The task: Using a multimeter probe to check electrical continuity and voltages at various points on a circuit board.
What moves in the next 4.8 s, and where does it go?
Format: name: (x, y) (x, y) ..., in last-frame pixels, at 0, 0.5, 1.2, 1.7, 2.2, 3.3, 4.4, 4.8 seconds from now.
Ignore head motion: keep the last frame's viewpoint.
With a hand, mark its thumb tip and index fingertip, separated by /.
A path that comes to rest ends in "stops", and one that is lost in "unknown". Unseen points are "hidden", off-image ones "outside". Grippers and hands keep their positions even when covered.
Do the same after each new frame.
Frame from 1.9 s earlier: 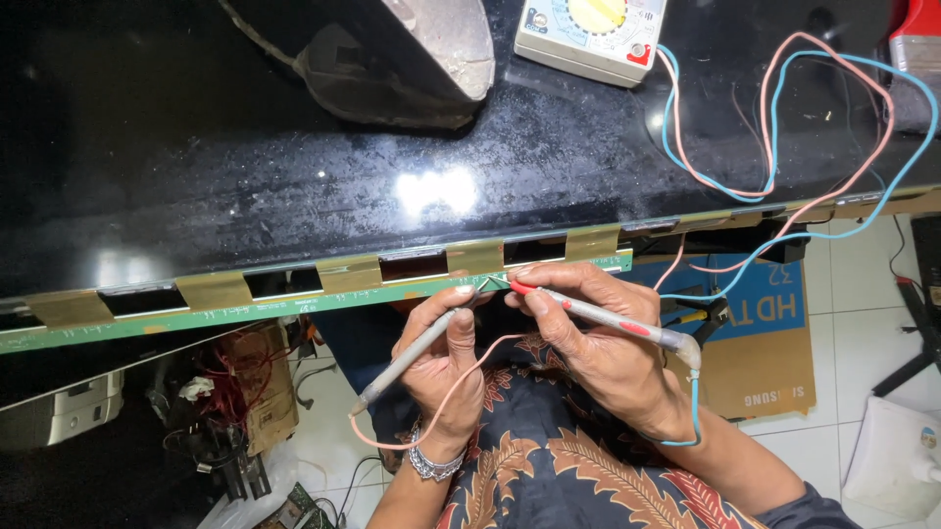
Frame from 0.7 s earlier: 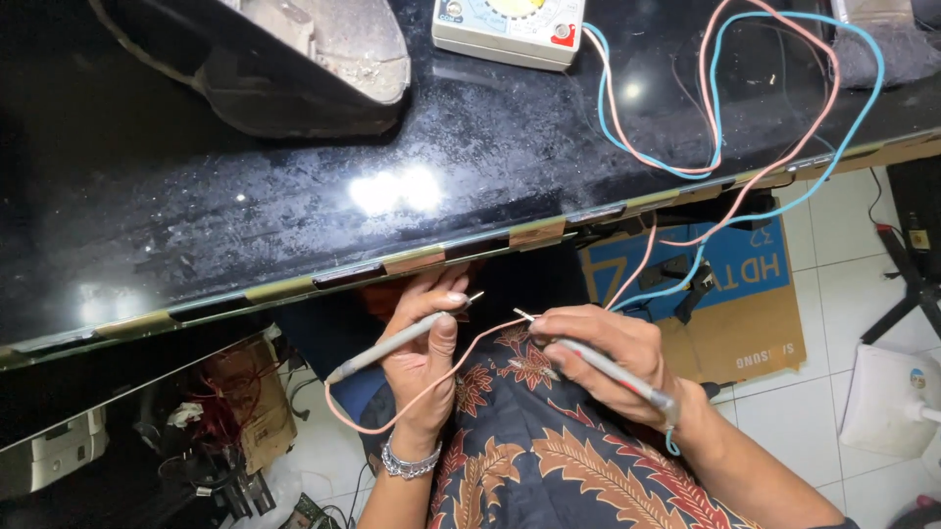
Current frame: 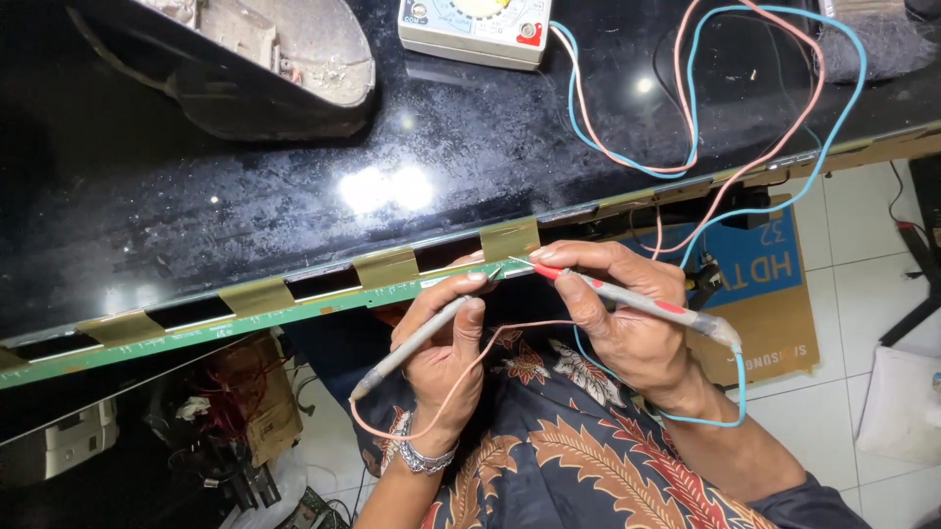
red-tipped multimeter probe with blue lead: (632, 298) (626, 297) (625, 299) (622, 296) (629, 295) (622, 294) (650, 302) (653, 297)
grey multimeter probe with pink lead: (413, 342) (415, 341) (417, 336) (415, 337) (417, 341) (412, 338) (437, 336) (439, 333)
left hand: (482, 294)/(480, 278) (483, 291)/(483, 275) (481, 293)/(485, 281) (480, 292)/(485, 280) (477, 294)/(482, 282) (474, 294)/(480, 282) (506, 294)/(513, 278) (508, 290)/(513, 276)
right hand: (553, 274)/(543, 258) (543, 276)/(538, 263) (545, 276)/(535, 268) (545, 276)/(534, 268) (550, 272)/(539, 262) (542, 275)/(531, 268) (579, 274)/(568, 259) (578, 272)/(567, 263)

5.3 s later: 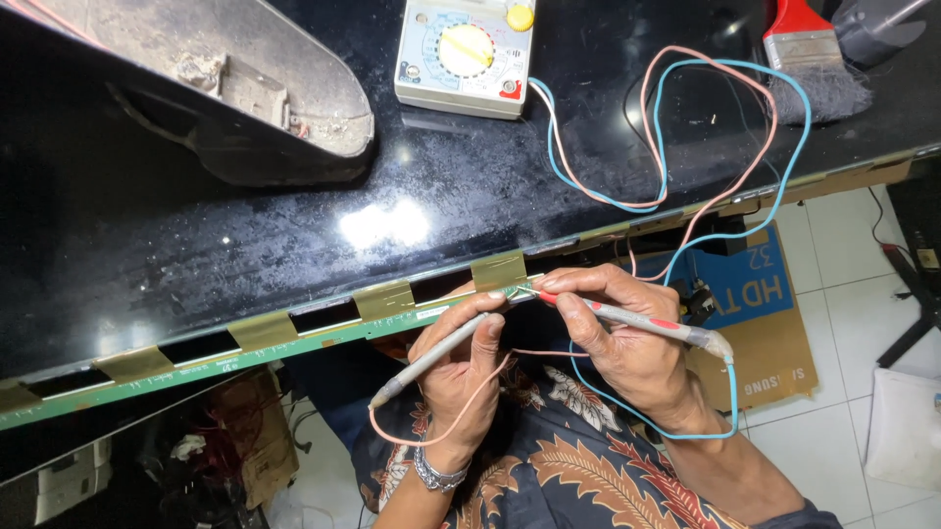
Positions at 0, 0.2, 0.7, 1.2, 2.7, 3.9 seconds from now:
red-tipped multimeter probe with blue lead: (629, 317) (632, 316) (651, 321) (637, 320) (628, 311) (622, 316)
grey multimeter probe with pink lead: (431, 356) (431, 354) (427, 364) (425, 369) (414, 365) (414, 351)
long green circuit board strip: (276, 350) (277, 351) (299, 343) (296, 344) (295, 337) (313, 326)
left hand: (498, 315)/(501, 300) (498, 313)/(500, 300) (488, 333)/(499, 320) (493, 335)/(504, 322) (470, 325)/(484, 312) (466, 320)/(483, 317)
right hand: (557, 297)/(548, 292) (559, 298)/(548, 292) (590, 296)/(576, 279) (569, 298)/(560, 289) (591, 285)/(581, 268) (579, 298)/(572, 273)

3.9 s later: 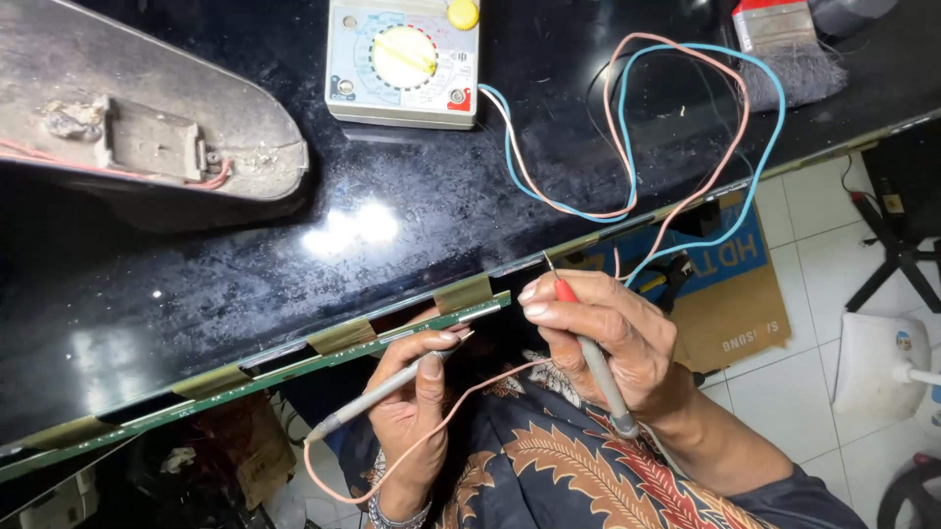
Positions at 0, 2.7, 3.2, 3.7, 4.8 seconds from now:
red-tipped multimeter probe with blue lead: (591, 353) (445, 377) (444, 380) stops
grey multimeter probe with pink lead: (379, 391) (393, 408) (390, 414) stops
long green circuit board strip: (265, 381) (319, 380) (318, 384) (324, 383) (330, 386)
black magnifier with stand: hidden hidden (544, 379) (598, 405) (611, 415)
left hand: (432, 352)/(451, 343) (479, 338)/(474, 320) (478, 344)/(469, 325) (481, 344)/(470, 327) (482, 348)/(473, 333)

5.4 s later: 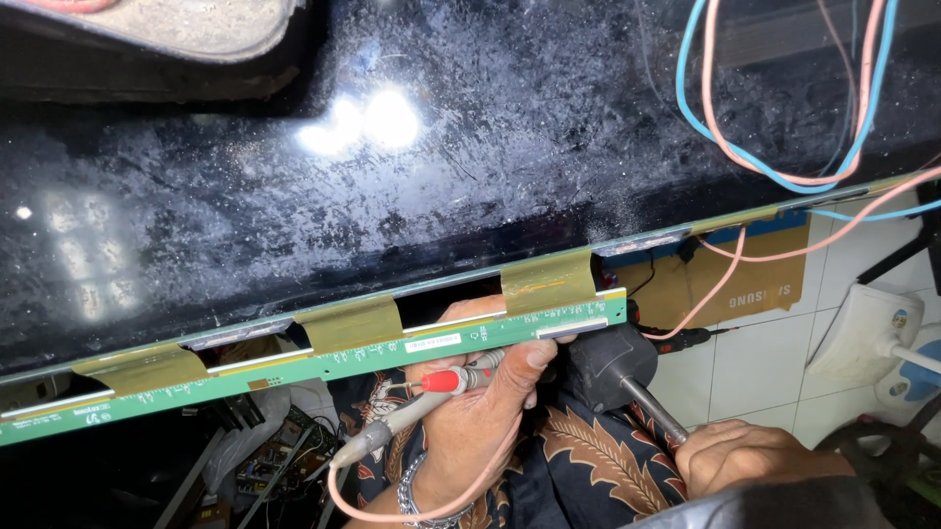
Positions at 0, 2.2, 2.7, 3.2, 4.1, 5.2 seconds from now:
red-tipped multimeter probe with blue lead: (476, 378) (471, 389) (497, 386) (496, 403) (916, 517) (791, 381)
grey multimeter probe with pink lead: (403, 416) (395, 430) (419, 412) (417, 428) (443, 408) (448, 373)
long green circuit board strip: (319, 364) (253, 391) (238, 378) (217, 395) (215, 386) (231, 362)
left hand: (541, 339)/(526, 310) (502, 335)/(527, 321) (525, 333)/(556, 318) (526, 350)/(557, 329) (521, 347)/(532, 316) (528, 314)/(530, 281)
right hand: (717, 489)/(699, 509) outside unknown

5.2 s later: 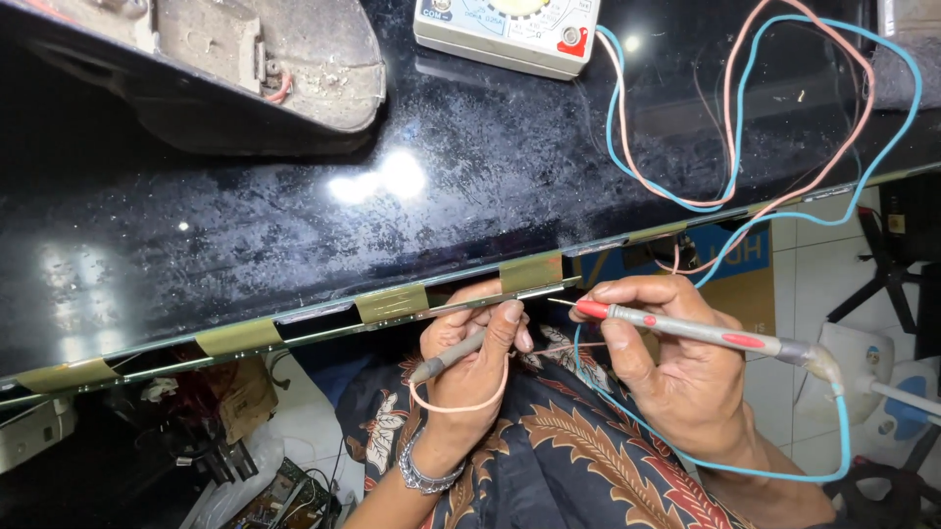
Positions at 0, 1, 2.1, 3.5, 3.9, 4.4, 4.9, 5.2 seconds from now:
red-tipped multimeter probe with blue lead: (694, 331) (696, 319) (697, 309) (690, 302) (686, 303) (683, 305) stops
grey multimeter probe with pink lead: (456, 353) (461, 431) (431, 436) (441, 403) (443, 400) (447, 395) (452, 392) (452, 389)
long green circuit board strip: (294, 341) (301, 350) (289, 365) (289, 371) (292, 366) (293, 361) (300, 358) (301, 355)
left hand: (516, 303)/(516, 283) (471, 424)/(498, 339) (499, 392)/(513, 359) (515, 355)/(523, 320) (517, 352)/(525, 319) (519, 338)/(524, 312) (516, 335)/(522, 310) (517, 329)/(521, 307)
right hand: (611, 319)/(608, 297) (601, 320)/(601, 299) (598, 310)/(600, 289) (592, 304)/(594, 283) stops

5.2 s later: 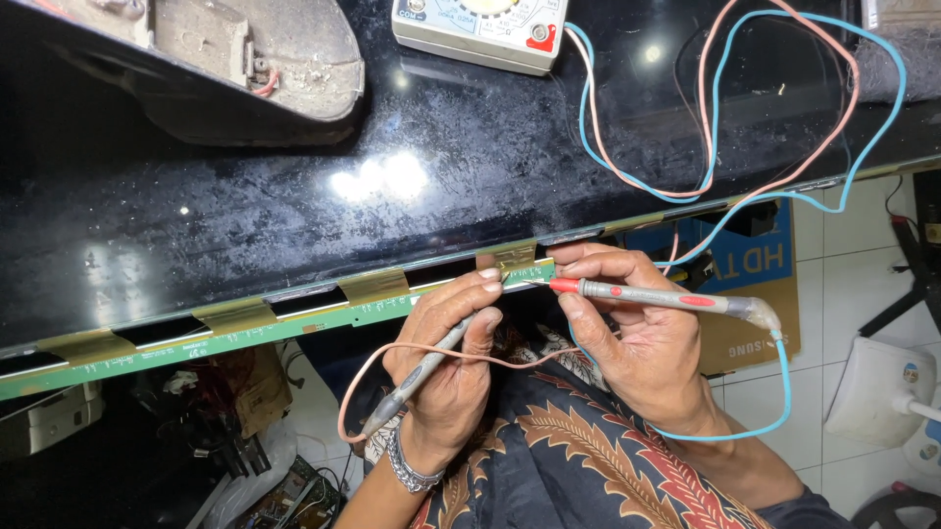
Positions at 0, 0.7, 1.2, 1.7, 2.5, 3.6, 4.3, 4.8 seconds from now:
red-tipped multimeter probe with blue lead: (657, 297) (654, 259) (648, 261) (658, 253) (654, 255) (651, 260) (653, 260) (669, 266)
long green circuit board strip: (285, 328) (278, 324) (256, 332) (275, 328) (274, 326) (257, 336) (264, 335) (273, 330)
left hand: (489, 310)/(497, 290) (491, 311)/(496, 287) (491, 312)/(496, 288) (493, 312)/(496, 288) (492, 312)/(498, 289) (493, 317)/(499, 293) (495, 315)/(502, 293) (476, 327)/(496, 302)

